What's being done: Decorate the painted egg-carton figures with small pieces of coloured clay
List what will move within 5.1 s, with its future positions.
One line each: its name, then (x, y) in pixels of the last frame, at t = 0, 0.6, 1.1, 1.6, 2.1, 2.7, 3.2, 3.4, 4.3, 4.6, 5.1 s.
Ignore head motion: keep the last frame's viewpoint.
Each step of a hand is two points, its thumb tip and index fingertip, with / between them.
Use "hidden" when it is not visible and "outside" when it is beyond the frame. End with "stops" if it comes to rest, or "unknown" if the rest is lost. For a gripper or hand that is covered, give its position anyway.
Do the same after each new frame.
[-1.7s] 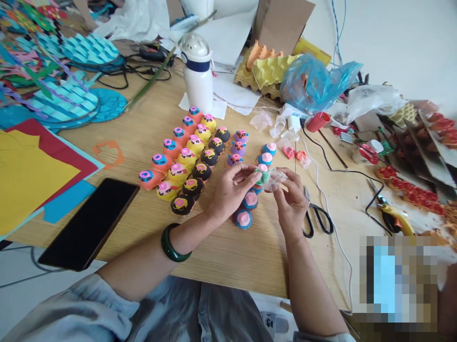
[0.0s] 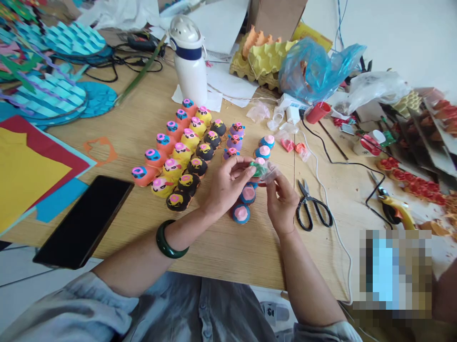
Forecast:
clear bag of green clay: (263, 171) (258, 170) (256, 176) (257, 174) (255, 172) (249, 161) (247, 155) (250, 157) (247, 196) (245, 217) (248, 237)
left hand: (259, 168)/(254, 164) (256, 170)/(255, 166) (253, 175)/(254, 169) (256, 172)/(256, 168) (254, 169)/(257, 165) (247, 159)/(246, 155) (246, 155)/(243, 152) (247, 156)/(244, 154) (268, 180)/(267, 178) (268, 194)/(259, 201) (259, 201)/(248, 215)
right hand: (266, 179)/(265, 169) (269, 178)/(268, 170) (259, 183)/(257, 177) (261, 180)/(261, 180) (263, 180)/(263, 175) (286, 169)/(279, 174) (284, 170)/(282, 165) (282, 171)/(277, 164) (267, 185)/(265, 195) (267, 198)/(263, 208) (265, 213)/(265, 224)

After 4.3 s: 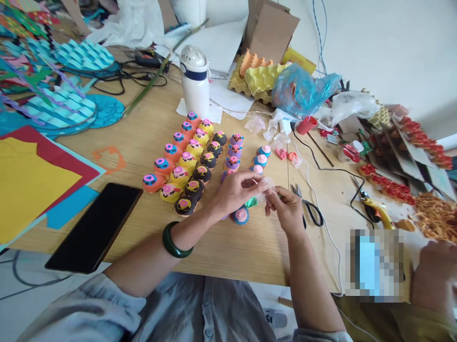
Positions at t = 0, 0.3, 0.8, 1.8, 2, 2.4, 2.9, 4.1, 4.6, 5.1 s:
clear bag of green clay: (254, 198) (253, 213) (255, 225) (253, 239) (249, 239) (251, 231) (251, 239) (274, 209) stops
left hand: (268, 185)/(266, 183) (268, 196)/(260, 203) (261, 203)/(250, 216) (260, 222)/(256, 227) (259, 222)/(255, 227) (250, 213)/(245, 224) (257, 216)/(250, 227) (251, 195)/(244, 210) (249, 199)/(241, 213) (244, 194)/(236, 207)
right hand: (266, 189)/(265, 198) (267, 200)/(263, 210) (266, 214)/(265, 223) (260, 226)/(261, 228) (258, 227)/(260, 230) (262, 218)/(264, 227) (260, 220)/(261, 223) (285, 199)/(284, 207) (287, 155)/(288, 154) (284, 148)/(287, 150)

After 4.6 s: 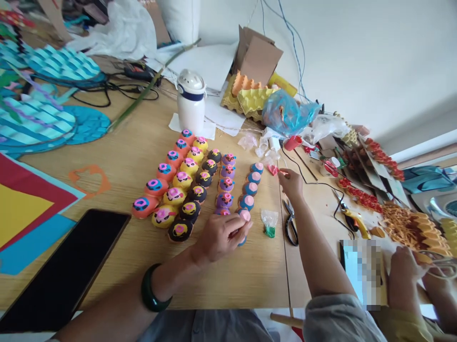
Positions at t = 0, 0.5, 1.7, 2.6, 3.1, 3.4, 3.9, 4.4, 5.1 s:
clear bag of pinkish-red clay: (273, 170) (275, 170) (259, 251) (257, 247) (271, 211) (262, 205) stops
clear bag of orange clay: (285, 177) (285, 177) (285, 177) (285, 177) (285, 177) (285, 177) (287, 177) (284, 196) (284, 238)
small piece of green clay: hidden hidden hidden (286, 234) hidden hidden hidden hidden (293, 222)
left hand: (249, 222)/(241, 236) (243, 217)/(236, 230) (268, 229)/(258, 237) (263, 227)/(257, 235) (248, 207)/(246, 214) (239, 206)/(242, 215) (237, 210)/(234, 225) (263, 214)/(263, 205) (274, 220)/(270, 225)
right hand: (279, 172)/(279, 171) (275, 165)/(278, 167) (271, 230)/(271, 238) (269, 231)/(270, 239) (286, 208)/(283, 214) (282, 190)/(281, 192) (287, 175)/(285, 173) (288, 188)/(286, 198) (276, 218)/(276, 223)

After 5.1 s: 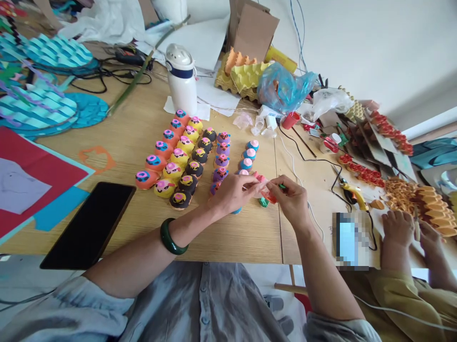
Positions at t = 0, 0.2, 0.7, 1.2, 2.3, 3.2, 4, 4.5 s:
clear bag of green clay: (264, 201) (264, 201) (264, 201) (264, 201) (264, 201) (264, 201) (268, 174) (266, 156)
clear bag of pinkish-red clay: (260, 179) (260, 179) (260, 179) (260, 179) (260, 179) (255, 174) (272, 159) (271, 145)
clear bag of orange clay: (271, 197) (267, 198) (263, 215) (256, 224) (260, 198) (262, 184) (274, 164) (268, 149)
small piece of green clay: (282, 186) (279, 190) (284, 204) (278, 211) (267, 189) (269, 167) hidden hidden
left hand: (265, 186)/(262, 192) (262, 190)/(258, 198) (262, 204)/(252, 214) (261, 209)/(255, 216) (241, 184)/(248, 183) (231, 181)/(238, 179) (235, 184)/(242, 182) (234, 184)/(242, 182)
right hand: (266, 183)/(267, 189) (265, 188)/(267, 190) (272, 202)/(273, 205) (262, 212)/(265, 217) (260, 190)/(262, 195) (256, 169)/(259, 171) (278, 150)/(283, 164) (277, 137)/(278, 148)

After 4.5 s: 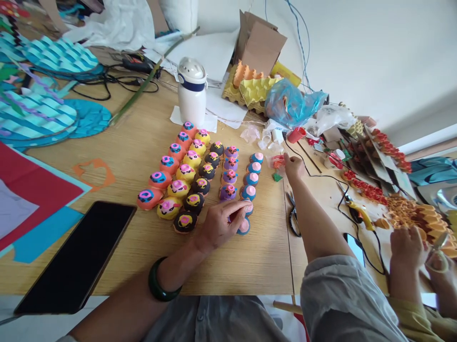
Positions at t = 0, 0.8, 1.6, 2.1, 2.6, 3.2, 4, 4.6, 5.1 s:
clear bag of green clay: (277, 176) (272, 167) (263, 150) (269, 159) stops
clear bag of pinkish-red clay: (278, 160) (274, 159) hidden hidden hidden (274, 148) (279, 151) stops
clear bag of orange clay: (276, 165) hidden hidden hidden (271, 152) stops
small piece of green clay: hidden hidden hidden hidden hidden hidden (268, 194) (258, 207) (259, 204)
left hand: (246, 208)/(254, 206) (248, 209)/(254, 208) (248, 209)/(256, 207) (247, 208)/(254, 207) (248, 209)/(254, 208) (248, 210)/(251, 208) (251, 211)/(262, 206) (259, 202)/(259, 205) (256, 204)/(260, 204)
right hand: (285, 152)/(285, 164) (275, 173)/(272, 156) (264, 154)/(262, 144) unknown

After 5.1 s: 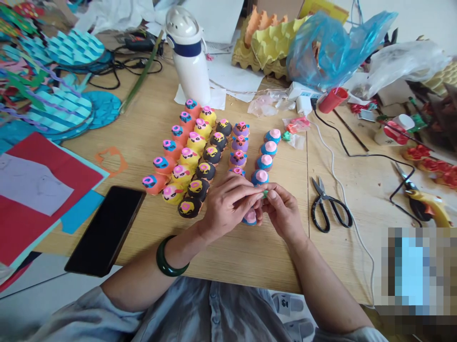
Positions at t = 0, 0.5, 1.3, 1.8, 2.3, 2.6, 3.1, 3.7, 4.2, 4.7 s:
small piece of green clay: (266, 193) (266, 195) (259, 196) (254, 196) (257, 191) (258, 192) (257, 203) (258, 190) stops
left hand: (261, 193)/(266, 193) (263, 197)/(268, 194) (266, 201)/(270, 191) (263, 197)/(266, 196) (261, 194)/(265, 194) (263, 195)/(267, 193) (260, 191)/(267, 193) (264, 196)/(271, 188) stops
right hand: (268, 191)/(260, 197) (269, 194)/(257, 199) (267, 195)/(259, 203) (264, 195)/(254, 205) (265, 196)/(254, 203) (263, 197)/(254, 206) (262, 197)/(251, 206) (264, 195)/(255, 204) (264, 195)/(256, 204) (267, 192)/(260, 203)

